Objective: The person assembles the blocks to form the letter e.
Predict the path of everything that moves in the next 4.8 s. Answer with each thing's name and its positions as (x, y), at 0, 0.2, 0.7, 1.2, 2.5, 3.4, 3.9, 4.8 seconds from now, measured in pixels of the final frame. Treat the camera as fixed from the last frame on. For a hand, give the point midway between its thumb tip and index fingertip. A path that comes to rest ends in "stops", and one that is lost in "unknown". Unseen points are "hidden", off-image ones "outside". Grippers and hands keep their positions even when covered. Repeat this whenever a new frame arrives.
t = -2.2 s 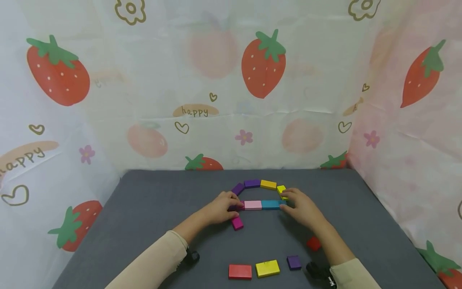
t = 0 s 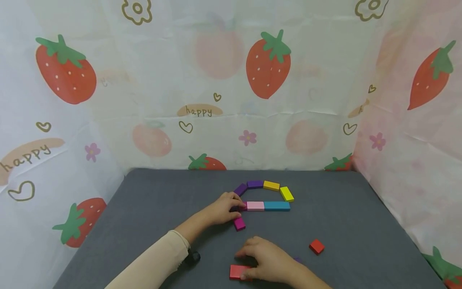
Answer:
long red block: (240, 272) (240, 272) (241, 272) (241, 270) (250, 233) stops
right hand: (234, 258) (234, 260) (235, 264) (237, 262) (245, 230) (245, 232) (244, 232) (245, 228)

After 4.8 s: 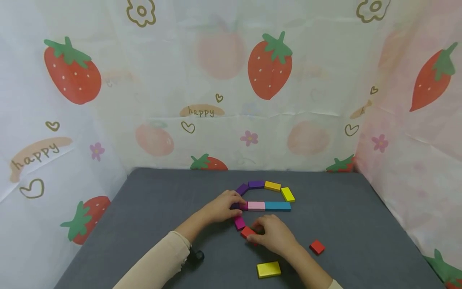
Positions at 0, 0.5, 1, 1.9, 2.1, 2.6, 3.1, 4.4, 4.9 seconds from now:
long yellow block: (269, 270) (269, 270) (269, 270) (269, 270) (269, 270) (269, 270) (268, 269) (268, 265) (270, 254)
left hand: (241, 204) (242, 214) (242, 224) stops
right hand: (245, 227) (252, 222) (260, 228) (263, 239) (261, 248) (261, 256) (262, 260) (261, 258) (262, 249)

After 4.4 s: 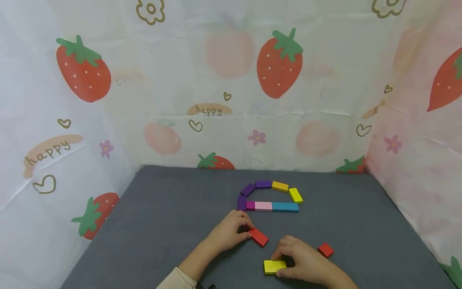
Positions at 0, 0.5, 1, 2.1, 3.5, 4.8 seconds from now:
long yellow block: (275, 267) (277, 256) (279, 250) (278, 246) stops
left hand: (249, 226) (249, 226) (249, 226) (249, 226) (249, 226) (269, 234)
right hand: (268, 259) (269, 250) (270, 245) (269, 240) (269, 237) (288, 224)

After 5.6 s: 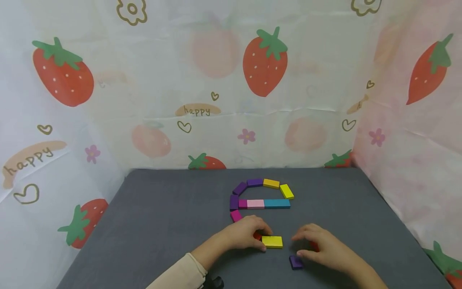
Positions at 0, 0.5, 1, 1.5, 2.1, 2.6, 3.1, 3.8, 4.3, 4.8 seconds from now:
small purple block: (296, 262) (296, 262) (296, 261) (296, 256) (291, 243) (288, 241) stops
right hand: (287, 240) (287, 251) (287, 254) (286, 249) (280, 238) (277, 235) (277, 236) (276, 236) (284, 231) (299, 231)

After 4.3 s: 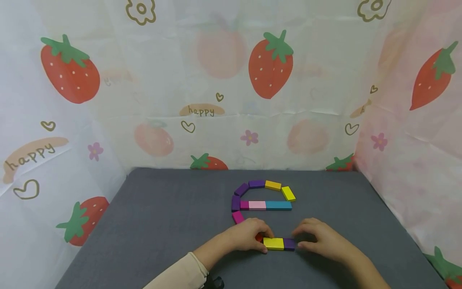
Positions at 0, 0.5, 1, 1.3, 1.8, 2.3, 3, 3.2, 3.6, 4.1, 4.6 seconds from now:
small red block: hidden (318, 247) (318, 247) (319, 246) (318, 246) (317, 245) (306, 242) (302, 242) (300, 243) stops
right hand: (287, 233) (301, 234) (308, 238) (308, 238) (308, 238) (307, 238) (296, 235) (293, 235) (291, 237) stops

